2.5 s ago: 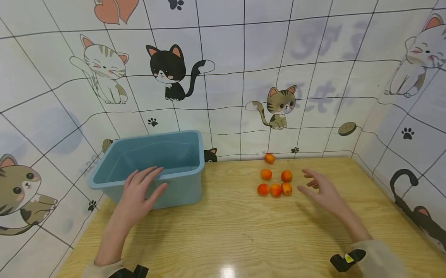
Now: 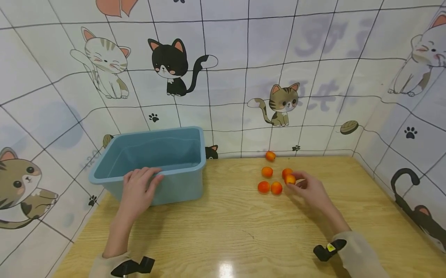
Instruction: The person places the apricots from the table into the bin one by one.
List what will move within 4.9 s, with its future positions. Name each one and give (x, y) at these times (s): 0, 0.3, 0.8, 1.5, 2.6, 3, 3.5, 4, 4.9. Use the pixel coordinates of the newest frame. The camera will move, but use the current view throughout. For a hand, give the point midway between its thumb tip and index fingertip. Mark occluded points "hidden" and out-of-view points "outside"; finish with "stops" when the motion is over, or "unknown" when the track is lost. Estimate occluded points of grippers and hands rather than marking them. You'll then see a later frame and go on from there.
yellow-orange apricot: (291, 180) (288, 175) (276, 167) (254, 157) (210, 154) (198, 151) (191, 158) hidden hidden
right hand: (292, 180) (289, 175) (278, 167) (256, 159) (211, 155) (199, 152) (193, 153) (194, 154) (219, 151)

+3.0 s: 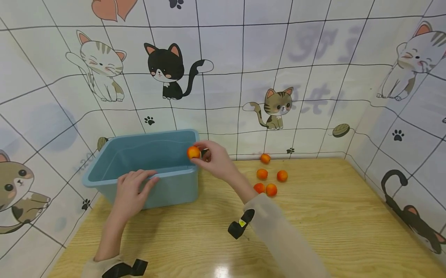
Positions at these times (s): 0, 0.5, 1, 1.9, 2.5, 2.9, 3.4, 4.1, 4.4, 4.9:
yellow-orange apricot: (194, 153) (187, 161) hidden hidden hidden hidden hidden hidden hidden hidden
right hand: (195, 154) (189, 155) (190, 156) (215, 153) (230, 158) (242, 162) (260, 166) (271, 171) (275, 175) (274, 183)

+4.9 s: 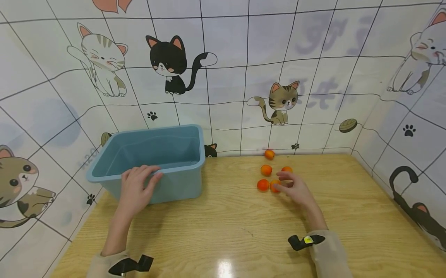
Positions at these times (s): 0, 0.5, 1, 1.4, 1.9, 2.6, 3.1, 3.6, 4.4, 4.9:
orange apricot: (275, 186) (276, 185) (276, 183) (274, 175) (267, 166) (248, 161) (229, 157) (210, 153) (195, 151) hidden
right hand: (278, 180) (276, 184) (277, 182) (275, 173) (267, 166) (247, 160) (230, 157) (210, 154) (196, 152) (198, 151)

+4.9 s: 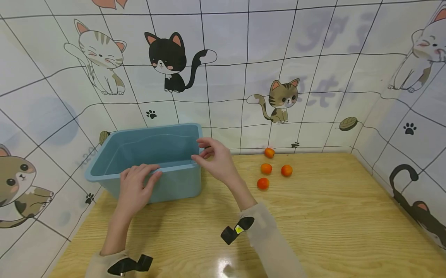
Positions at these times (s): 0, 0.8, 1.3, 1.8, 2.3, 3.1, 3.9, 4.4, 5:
right hand: (197, 150) (210, 153) (224, 157) (239, 159) (250, 161) (261, 167) (264, 177) (263, 181) (263, 180)

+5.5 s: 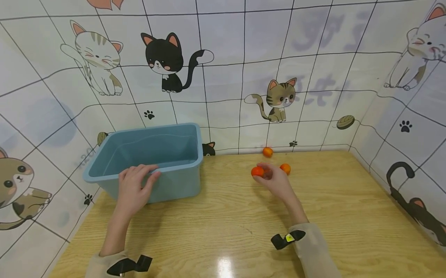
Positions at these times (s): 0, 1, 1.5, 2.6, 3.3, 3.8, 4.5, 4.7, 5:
red-orange apricot: (258, 172) (237, 153) (217, 149) (190, 150) hidden hidden hidden hidden hidden
right hand: (258, 172) (237, 153) (218, 149) (190, 150) (195, 152) (208, 151) (234, 148) (241, 147) (251, 146)

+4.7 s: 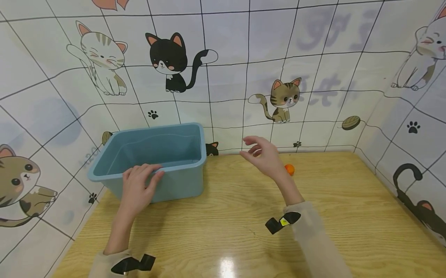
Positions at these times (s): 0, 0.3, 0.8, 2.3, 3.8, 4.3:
orange apricot: (290, 169) (290, 169) (290, 169) (289, 170) (284, 159) (274, 151)
right hand: (245, 147) (255, 145) (266, 147) (290, 167) (285, 158) (274, 150)

